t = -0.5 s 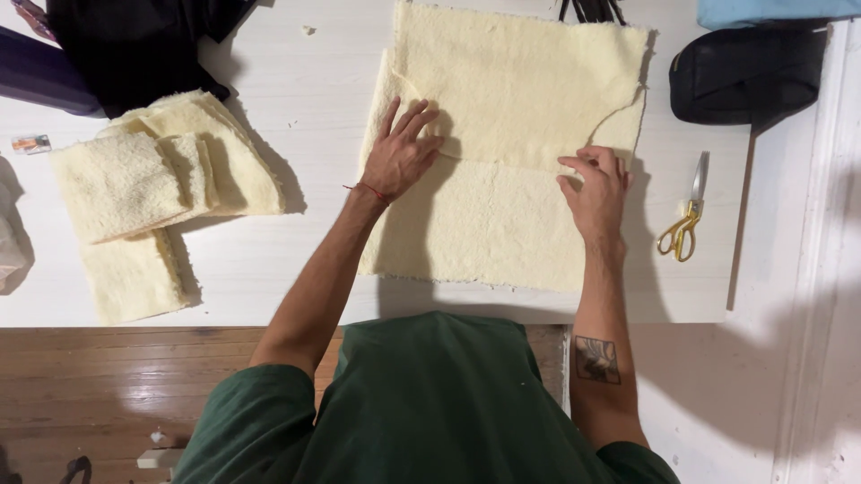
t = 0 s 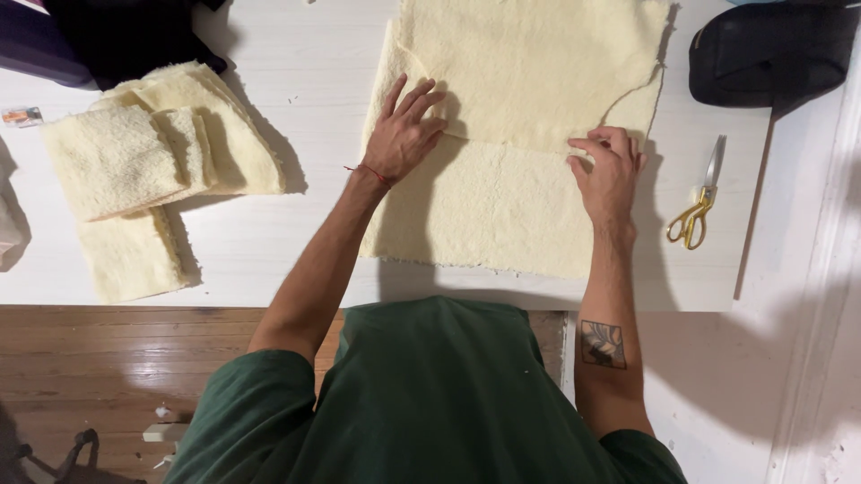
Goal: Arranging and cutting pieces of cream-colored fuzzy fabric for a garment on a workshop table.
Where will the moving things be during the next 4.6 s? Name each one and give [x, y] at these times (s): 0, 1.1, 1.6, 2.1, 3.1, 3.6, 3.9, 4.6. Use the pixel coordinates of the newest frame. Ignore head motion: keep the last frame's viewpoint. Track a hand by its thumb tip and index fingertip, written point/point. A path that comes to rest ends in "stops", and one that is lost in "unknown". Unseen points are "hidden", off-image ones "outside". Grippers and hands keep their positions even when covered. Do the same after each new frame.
left hand: [442, 132]/[439, 131] [391, 79]/[393, 74] [373, 97]/[368, 66] [393, 63]/[365, 38] [413, 63]/[392, 71] [405, 36]/[391, 39] [396, 39]/[383, 41] [404, 59]/[383, 18]
right hand: [567, 164]/[570, 145] [630, 138]/[633, 121] [645, 152]/[640, 135] [629, 129]/[641, 108] [630, 102]/[642, 97] [630, 66]/[647, 70] stops

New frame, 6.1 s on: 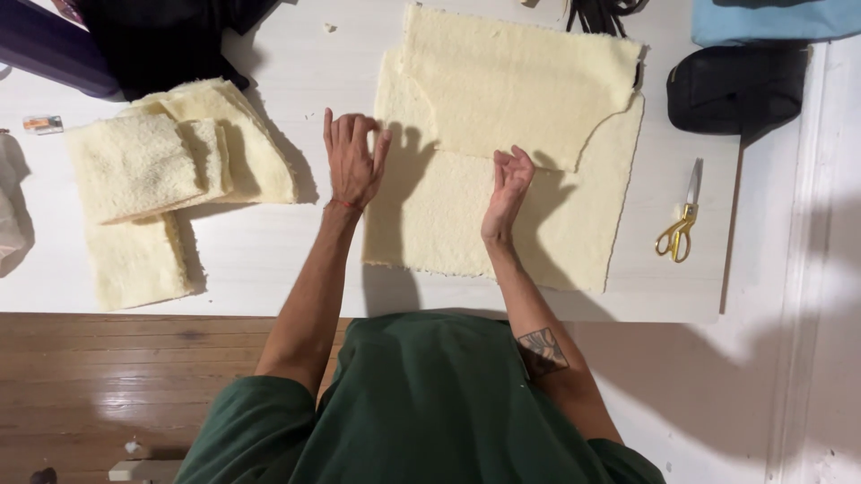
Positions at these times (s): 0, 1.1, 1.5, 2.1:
left hand: [388, 130]/[376, 128] [383, 153]/[365, 156] [376, 146]/[357, 149] [383, 130]/[379, 128]
right hand: [521, 182]/[516, 148] [526, 313]/[500, 274] [613, 314]/[587, 276] [667, 176]/[662, 174]

